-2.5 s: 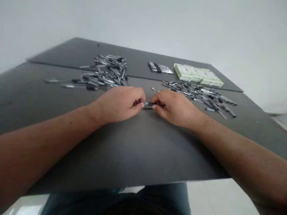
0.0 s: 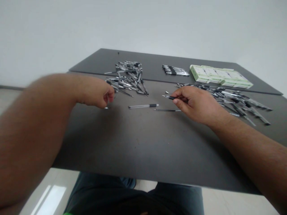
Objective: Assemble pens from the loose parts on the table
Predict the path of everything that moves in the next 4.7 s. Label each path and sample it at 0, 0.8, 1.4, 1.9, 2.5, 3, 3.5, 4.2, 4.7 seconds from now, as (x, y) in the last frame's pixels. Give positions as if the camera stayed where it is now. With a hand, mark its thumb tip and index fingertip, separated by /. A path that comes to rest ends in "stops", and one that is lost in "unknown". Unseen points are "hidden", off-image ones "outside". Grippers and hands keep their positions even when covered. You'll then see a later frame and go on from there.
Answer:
clear pen with black grip: (178, 99) (175, 98) (173, 99) (172, 101) (172, 102) (170, 103) (169, 105) (167, 105) (170, 105)
small silver pen tip: (106, 108) hidden hidden hidden (156, 99) (157, 100) (159, 103) stops
left hand: (102, 102)/(107, 100) (115, 103)/(115, 103) (151, 100)/(150, 99) (153, 99)/(154, 98) (153, 100)/(154, 100) (154, 101)/(154, 101) (155, 104)/(155, 104) (157, 105)/(156, 105) (158, 104)/(155, 107)
right hand: (174, 101)/(170, 99) (173, 100)/(169, 98) (173, 101)/(169, 99) (171, 103)/(169, 102) (171, 104)/(167, 102) (170, 105)/(167, 103) (169, 107)/(165, 106) (167, 107)/(163, 106) (169, 108)/(165, 105)

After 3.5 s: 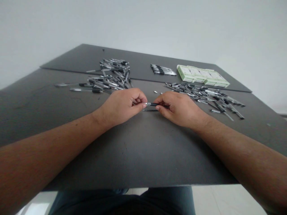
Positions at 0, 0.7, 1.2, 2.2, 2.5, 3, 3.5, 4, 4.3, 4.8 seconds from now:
left hand: (144, 105)/(144, 104) (145, 105)/(144, 106) (146, 104)/(143, 107) (146, 106)/(143, 108) (145, 106)/(143, 108) (145, 107)/(143, 108) stops

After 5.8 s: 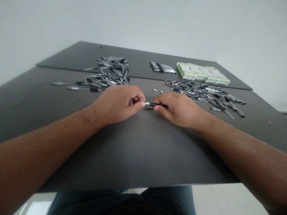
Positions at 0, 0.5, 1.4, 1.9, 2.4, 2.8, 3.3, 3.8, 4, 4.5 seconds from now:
clear pen with black grip: (157, 105) (163, 98) (162, 101) (162, 99) (160, 101) (155, 102) (159, 99) (158, 102) (158, 102) (160, 99)
small silver pen tip: (147, 103) (152, 95) (150, 98) (149, 97) (149, 99) hidden hidden hidden hidden hidden
clear pen cap with black clip: hidden hidden (130, 94) (134, 88) (142, 99) (146, 101) (145, 98) (146, 101) (145, 101) (146, 98)
left hand: (141, 103)/(141, 103) (117, 82)/(120, 81) (127, 95)/(128, 95) (131, 91)/(133, 89) (139, 101)/(141, 100) (142, 103)/(143, 101) (139, 100)/(140, 103) (139, 103)/(140, 104) (139, 103)/(139, 106) (139, 100)/(141, 96)
right hand: (154, 107)/(152, 108) (160, 100)/(157, 99) (158, 103)/(156, 102) (160, 101)/(154, 99) (159, 102)/(152, 101) (157, 104)/(149, 102) (159, 102)/(154, 100) (160, 103)/(154, 103) (159, 104)/(153, 103) (160, 101)/(155, 101)

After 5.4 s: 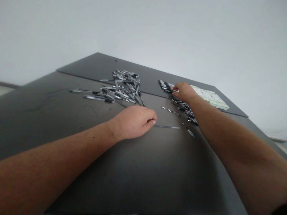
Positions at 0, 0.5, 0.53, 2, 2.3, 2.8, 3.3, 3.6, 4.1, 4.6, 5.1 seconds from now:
thin black ink refill: (165, 127) (165, 127) (165, 127) (165, 127) (165, 127) (167, 128) (168, 132) (159, 119) (158, 115) (160, 117) (159, 117)
clear pen barrel with black grip: hidden hidden hidden (185, 123) (183, 124) (183, 121) (181, 122) (181, 120) stops
left hand: (152, 121)/(153, 123) (153, 122)/(153, 125) (153, 122)/(153, 125) (150, 122)/(150, 123) (150, 123)/(150, 124) (150, 126)/(150, 125) (148, 124)/(146, 127) (138, 115)/(137, 115) (138, 111)/(136, 111) stops
right hand: (173, 93)/(172, 91) (157, 100)/(155, 99) (155, 99)/(154, 98) (184, 128)/(179, 126) (183, 129)/(178, 127) (184, 127)/(179, 123) (182, 128)/(177, 124) (184, 123)/(178, 121) stops

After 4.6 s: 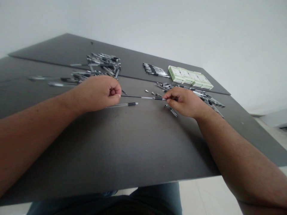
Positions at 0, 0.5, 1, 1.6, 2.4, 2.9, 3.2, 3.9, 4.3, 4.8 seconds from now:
thin black ink refill: (137, 97) (137, 98) (137, 98) (136, 98) (136, 98) (137, 98) (136, 98) (140, 102) (136, 106) hidden
clear pen barrel with black grip: (165, 100) (165, 100) (165, 100) (165, 101) (164, 101) (164, 101) (165, 101) (158, 104) (150, 108) (149, 109)
left hand: (116, 95)/(115, 97) (116, 96)/(115, 97) (117, 96)/(116, 97) (117, 95)/(116, 97) (117, 96)/(115, 97) (116, 95)/(116, 96) (117, 95)/(116, 96) (127, 102)/(126, 102) (133, 109)/(138, 103) (131, 108)/(132, 107)
right hand: (168, 103)/(162, 101) (168, 103)/(162, 102) (168, 103)/(161, 102) (168, 103)/(161, 102) (168, 103)/(161, 102) (168, 103)/(161, 102) (167, 104)/(161, 102) (162, 107)/(156, 107) (155, 111)/(147, 111) (154, 112)/(147, 112)

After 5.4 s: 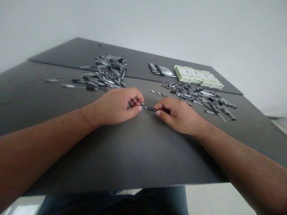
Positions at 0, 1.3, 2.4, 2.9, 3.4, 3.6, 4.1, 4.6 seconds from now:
clear pen barrel with black grip: (157, 110) (173, 86) (174, 85) (172, 86) (170, 89) (169, 89) (162, 100) (159, 104)
small silver pen tip: (152, 91) (152, 91) (152, 91) (155, 85) (153, 87) (151, 88) (143, 92) (146, 94)
left hand: (138, 109)/(140, 104) (148, 91)/(150, 91) (146, 81)/(149, 80) (147, 84)/(148, 86) (141, 90)/(143, 89) (139, 92)/(139, 90) (141, 89)/(134, 90) (147, 92)/(140, 93)
right hand: (157, 111)/(155, 113) (173, 88)/(170, 88) (174, 87)/(171, 88) (172, 88)/(168, 88) (170, 90)/(166, 90) (169, 92)/(166, 92) (163, 102)/(160, 103) (160, 106)/(157, 108)

